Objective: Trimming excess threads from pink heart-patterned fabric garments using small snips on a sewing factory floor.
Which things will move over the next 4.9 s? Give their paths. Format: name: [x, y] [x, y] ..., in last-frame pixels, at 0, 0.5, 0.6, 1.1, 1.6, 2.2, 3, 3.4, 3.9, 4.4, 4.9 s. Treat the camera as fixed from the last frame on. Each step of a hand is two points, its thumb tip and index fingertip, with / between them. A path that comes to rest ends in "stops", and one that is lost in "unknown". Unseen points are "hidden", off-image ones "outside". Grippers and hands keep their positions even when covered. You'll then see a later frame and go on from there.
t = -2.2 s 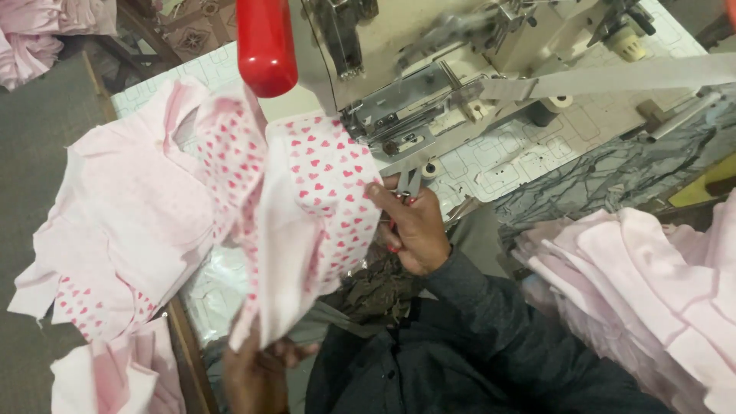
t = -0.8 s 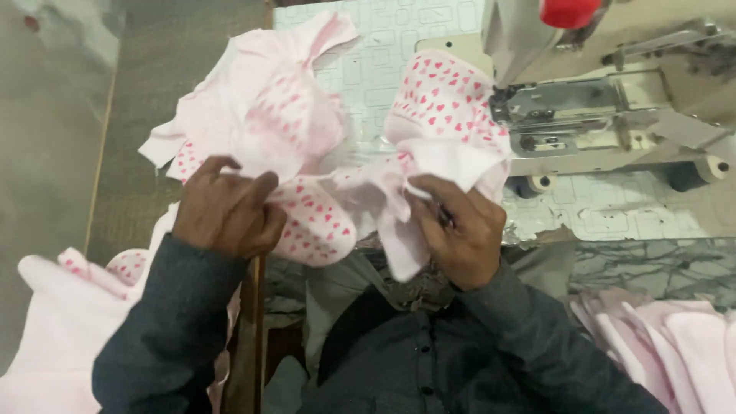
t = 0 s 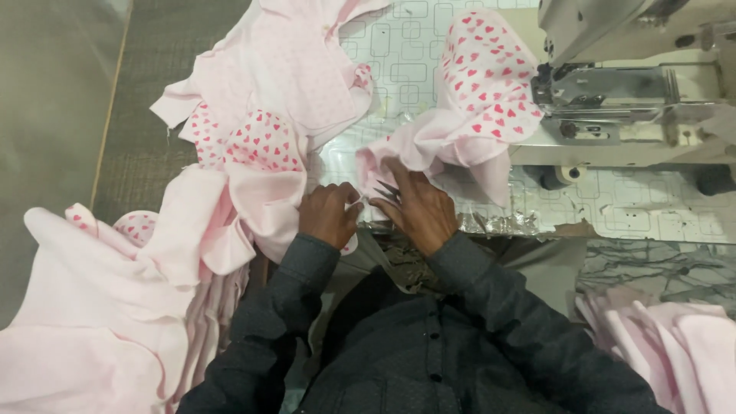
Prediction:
red-handled thread snips: [391, 194] [385, 190] [383, 189] [378, 184] [360, 235] [369, 215] [403, 219] [417, 209] [294, 155] [385, 93] [324, 126]
pink heart-patterned garment piece: [262, 190] [247, 191] [247, 191] [252, 205] [261, 197] [256, 195] [276, 174] [267, 169] [228, 274] [284, 209] [276, 204]
pink heart-patterned garment piece: [460, 127] [411, 109] [417, 116] [433, 125] [427, 129] [426, 126] [449, 119] [443, 110] stops
left hand: [356, 204]/[353, 199] [315, 176]/[314, 160] [329, 203]/[323, 179] [339, 236]/[335, 231] [345, 249]/[341, 244] [340, 245]/[337, 234] [388, 225]/[384, 210] [365, 239]/[367, 218] [37, 350]/[55, 366] [203, 154]/[198, 151] [250, 187]/[227, 154]
right hand: [373, 199]/[384, 158] [402, 159]/[391, 144] [416, 196]/[407, 174] [362, 198]/[357, 175] [366, 245]/[354, 223] [362, 224]/[356, 198] [402, 233]/[407, 214] [411, 217]/[416, 197] [281, 171]/[278, 141] [327, 110]/[360, 122] [327, 161]/[322, 138]

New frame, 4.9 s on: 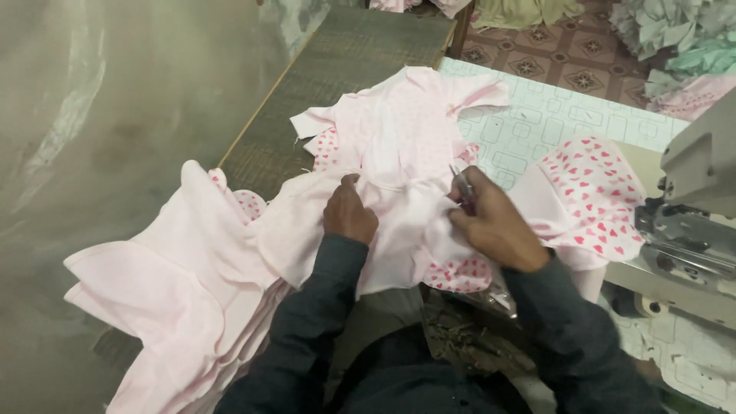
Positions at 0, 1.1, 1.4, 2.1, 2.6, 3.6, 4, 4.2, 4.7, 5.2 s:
red-handled thread snips: [462, 186] hidden hidden hidden [698, 342] [735, 344] [703, 331] [694, 323] [627, 308] [702, 344]
pink heart-patterned garment piece: [374, 232] [275, 243] [321, 214] stops
pink heart-patterned garment piece: [563, 207] [563, 207] [563, 207] [618, 257] [582, 255] [627, 316] [594, 279] [571, 272] [592, 259] [603, 269]
left hand: [361, 210]/[356, 178] [271, 348]/[291, 289] [519, 314]/[518, 301] [628, 346]/[604, 319] [551, 352]/[524, 325] [633, 313]/[689, 271] [609, 212]/[626, 206] [624, 181]/[630, 166] [593, 282]/[572, 266] [587, 297]/[611, 306]
right hand: [453, 214]/[456, 195] [360, 356]/[346, 350] [592, 376]/[560, 371] [572, 310]/[562, 297] [669, 317]/[633, 302] [687, 321]/[670, 327] [655, 311]/[650, 309] [656, 296]/[653, 296] [606, 301]/[657, 303] [677, 320]/[659, 324]

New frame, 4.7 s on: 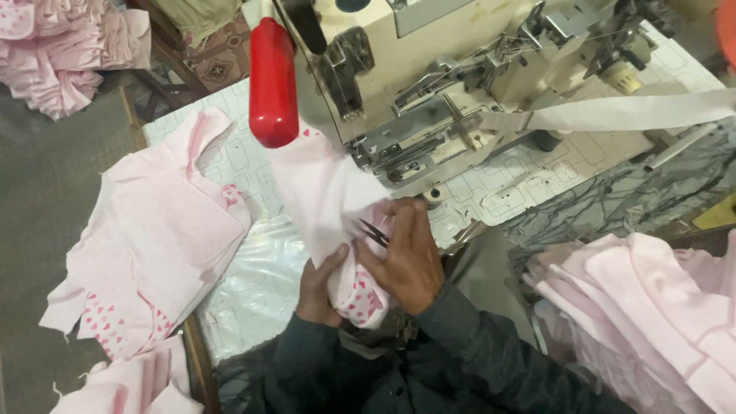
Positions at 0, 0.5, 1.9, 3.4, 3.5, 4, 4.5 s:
red-handled thread snips: [377, 235] [431, 215] [397, 242] [428, 202] [420, 208] [399, 241] [369, 294]
pink heart-patterned garment piece: [333, 219] [347, 216] [330, 186] [338, 188] [334, 181] [302, 174] [291, 157]
left hand: [345, 236]/[344, 223] [365, 241]/[391, 224] [369, 223]/[379, 179] [371, 200]/[364, 165] [364, 190]/[356, 154] [347, 176]/[315, 140] [177, 236]/[189, 213]
right hand: [364, 242]/[387, 213] [405, 215]/[404, 224] [360, 238]/[362, 254] [394, 198]/[385, 209] [390, 203]/[381, 216] [363, 243]/[356, 255] [346, 304]/[337, 313]

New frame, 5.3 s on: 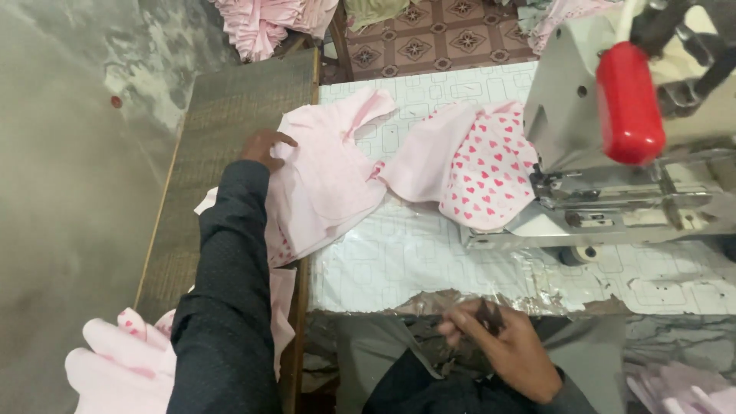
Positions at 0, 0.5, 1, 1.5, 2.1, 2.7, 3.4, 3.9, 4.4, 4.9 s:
red-handled thread snips: [491, 317] [532, 323] [542, 289] [685, 350] [573, 320] [597, 279] [608, 265] [591, 260] [549, 301] [533, 295]
pink heart-patterned garment piece: [322, 173] [323, 175] [332, 166] [565, 368] [517, 340] [509, 261] [528, 282] [517, 264] [542, 270] [523, 253]
left hand: [284, 161]/[293, 146] [293, 151]/[294, 147] [376, 79]/[376, 66] [518, 315]/[517, 294] [468, 288]/[469, 285] [512, 161]/[505, 147] [547, 215]/[542, 196] [523, 179]/[523, 164] [548, 232]/[571, 217] [542, 252]/[572, 226]
right hand: [462, 314]/[448, 316] [499, 318]/[488, 320] [495, 285]/[489, 261] [612, 320]/[625, 313] [561, 303]/[567, 283] [541, 284]/[550, 266] [574, 255]/[561, 264] [556, 247]/[548, 259] [520, 277]/[522, 281] [497, 274]/[504, 291]

